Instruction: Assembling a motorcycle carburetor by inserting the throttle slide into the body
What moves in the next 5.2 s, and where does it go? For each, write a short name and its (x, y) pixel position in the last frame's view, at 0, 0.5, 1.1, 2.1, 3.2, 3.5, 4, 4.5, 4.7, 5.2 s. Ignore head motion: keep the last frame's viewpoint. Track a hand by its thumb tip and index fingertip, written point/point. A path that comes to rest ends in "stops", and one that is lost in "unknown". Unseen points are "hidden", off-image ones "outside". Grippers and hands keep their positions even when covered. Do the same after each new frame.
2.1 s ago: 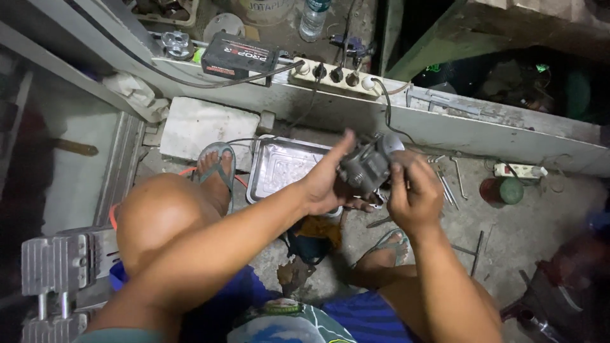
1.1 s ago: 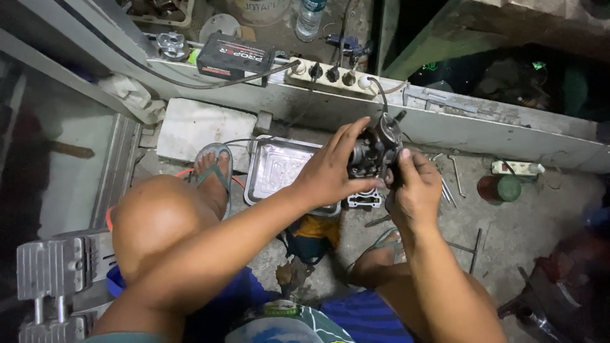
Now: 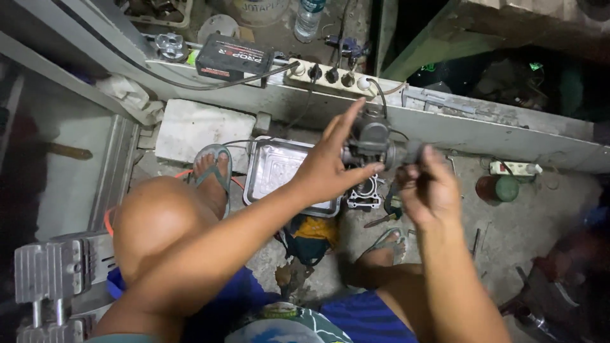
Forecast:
gray metal carburetor body: (370, 141) (355, 174) (344, 182) (338, 205) (340, 199) (340, 204) (339, 210) (338, 208) (337, 205) (337, 203)
small dark sandpaper piece: (412, 154) (410, 154) (400, 153) (367, 189) (368, 192) (369, 197) stops
left hand: (380, 174)/(364, 102) (347, 136)/(378, 158) (340, 146)/(356, 164) (348, 181)/(337, 186) (349, 178)/(337, 181) (360, 185)/(350, 192) (365, 191)/(356, 197) (364, 187)/(353, 194) (362, 184)/(352, 190) (362, 182)/(352, 187)
right hand: (424, 146)/(428, 159) (423, 157)/(427, 151) (400, 156)/(402, 152) (357, 200)/(359, 192) (356, 200)/(367, 200) (348, 207)/(362, 213) (360, 208)/(365, 212) (360, 213)/(360, 216) (354, 206)/(358, 211) (356, 209)/(356, 208)

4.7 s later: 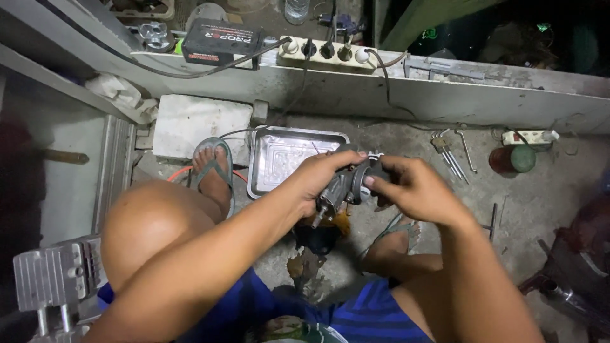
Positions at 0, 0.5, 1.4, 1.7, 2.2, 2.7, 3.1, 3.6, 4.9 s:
gray metal carburetor body: (343, 184) (343, 182) (343, 183) (344, 180) (356, 127) (359, 129) (361, 156) (356, 169) (364, 156)
small dark sandpaper piece: (377, 173) (380, 172) (376, 171) (377, 171) (418, 120) (425, 113) (429, 109) (382, 147) hidden
left hand: (369, 158)/(358, 168) (368, 156)/(358, 165) (370, 160)/(359, 166) (368, 157)/(359, 161) (354, 86)/(373, 106) (351, 88)/(402, 93) (365, 114)/(394, 143) (362, 141)/(366, 162) (371, 95)/(367, 148)
right hand: (362, 183)/(367, 189) (364, 187)/(364, 185) (358, 183)/(361, 186) (358, 179)/(361, 176) (411, 123)/(410, 120) (421, 109)/(426, 106) (423, 108)/(429, 107) (368, 166)/(369, 151) (381, 157)/(377, 145)

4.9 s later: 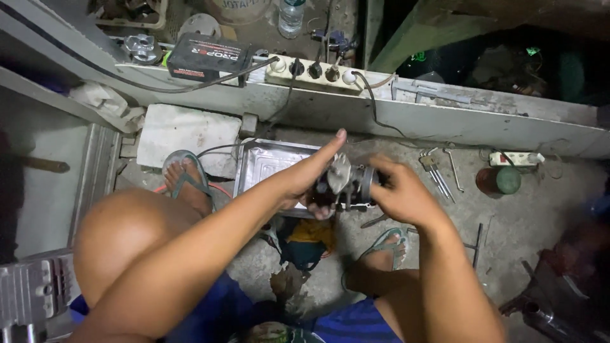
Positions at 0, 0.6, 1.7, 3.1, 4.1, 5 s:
gray metal carburetor body: (343, 182) (346, 151) (340, 147) (324, 156) (335, 154) (332, 157)
left hand: (348, 127)/(348, 173) (365, 188)/(329, 134) (339, 142)/(325, 138) (340, 151)/(320, 151) (342, 156)/(317, 151) (349, 162)/(320, 153)
right hand: (360, 184)/(358, 170) (353, 163)/(347, 165) (345, 186)/(341, 167) (341, 181)/(328, 169) (339, 183)/(337, 179) (339, 185)/(335, 186)

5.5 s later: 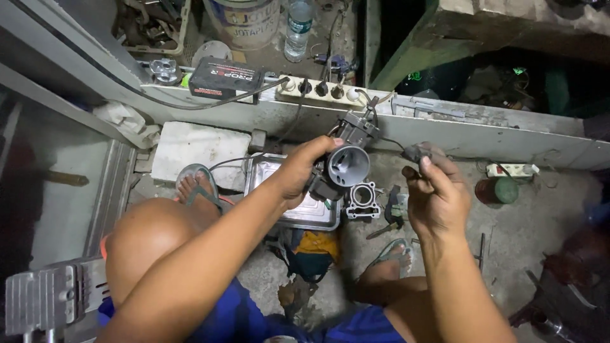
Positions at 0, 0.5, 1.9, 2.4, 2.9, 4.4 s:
gray metal carburetor body: (344, 158) (340, 167) (349, 170) (358, 162) (369, 161) (350, 165)
small dark sandpaper piece: (416, 152) (393, 164) (374, 182) (383, 180) (391, 180) (376, 178)
left hand: (342, 144)/(346, 150) (341, 147)/(346, 168) (366, 171)/(338, 172) (371, 164)/(345, 160) (384, 164)/(354, 164) (357, 162)/(331, 164)
right hand: (423, 162)/(425, 163) (402, 162)/(406, 160) (353, 181)/(364, 187) (360, 182)/(372, 188) (364, 165)/(375, 185) (354, 178)/(369, 185)

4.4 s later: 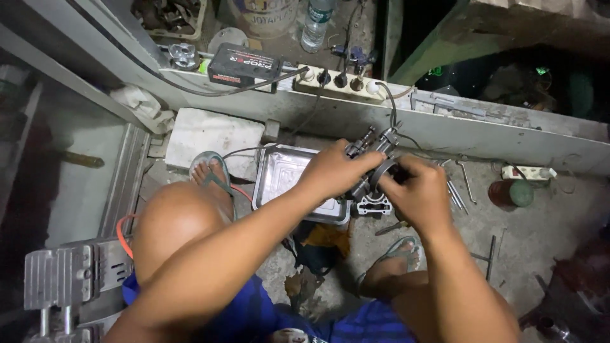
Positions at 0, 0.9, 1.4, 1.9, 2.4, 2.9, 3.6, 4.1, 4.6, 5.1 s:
gray metal carburetor body: (372, 159) (370, 167) (371, 159) (372, 157) (372, 154) (368, 151) (363, 147) (368, 146) (368, 141) (370, 157)
left hand: (382, 156)/(351, 157) (385, 168)/(347, 159) (391, 166)/(349, 160) (387, 164)/(349, 157) (386, 166)/(348, 157) (384, 161)/(347, 154) (377, 157)/(340, 147) (379, 157)/(344, 150) (388, 147)/(355, 151) (380, 135)/(364, 154)
right hand: (374, 173)/(389, 180) (375, 180)/(377, 190) (380, 163)/(378, 175) (376, 161)/(377, 173) (374, 158)/(378, 171) (369, 157)/(373, 168) (370, 153)/(374, 171) (369, 149)/(374, 163) (375, 141)/(383, 163) (382, 157)/(385, 162)

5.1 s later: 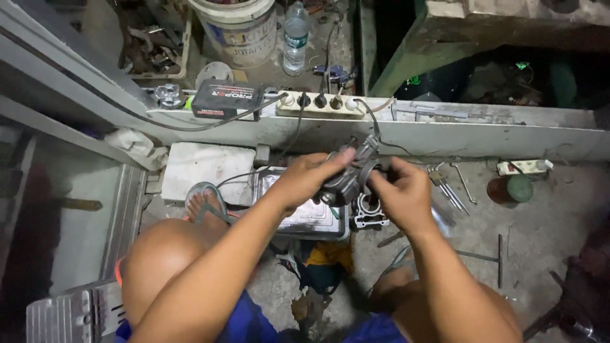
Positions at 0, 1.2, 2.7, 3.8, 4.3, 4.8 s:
gray metal carburetor body: (350, 173) (357, 158) (396, 153) (344, 182) (340, 202) (336, 196)
left hand: (352, 152)/(344, 171) (376, 186)/(350, 150) (268, 149)/(250, 139) (341, 161)/(346, 171) (339, 183)/(335, 187) (344, 186)/(335, 183)
right hand: (363, 171)/(366, 176) (369, 178)/(369, 175) (401, 159)/(395, 163) (358, 193)/(373, 181) (342, 210)/(344, 220) (335, 202)/(338, 216)

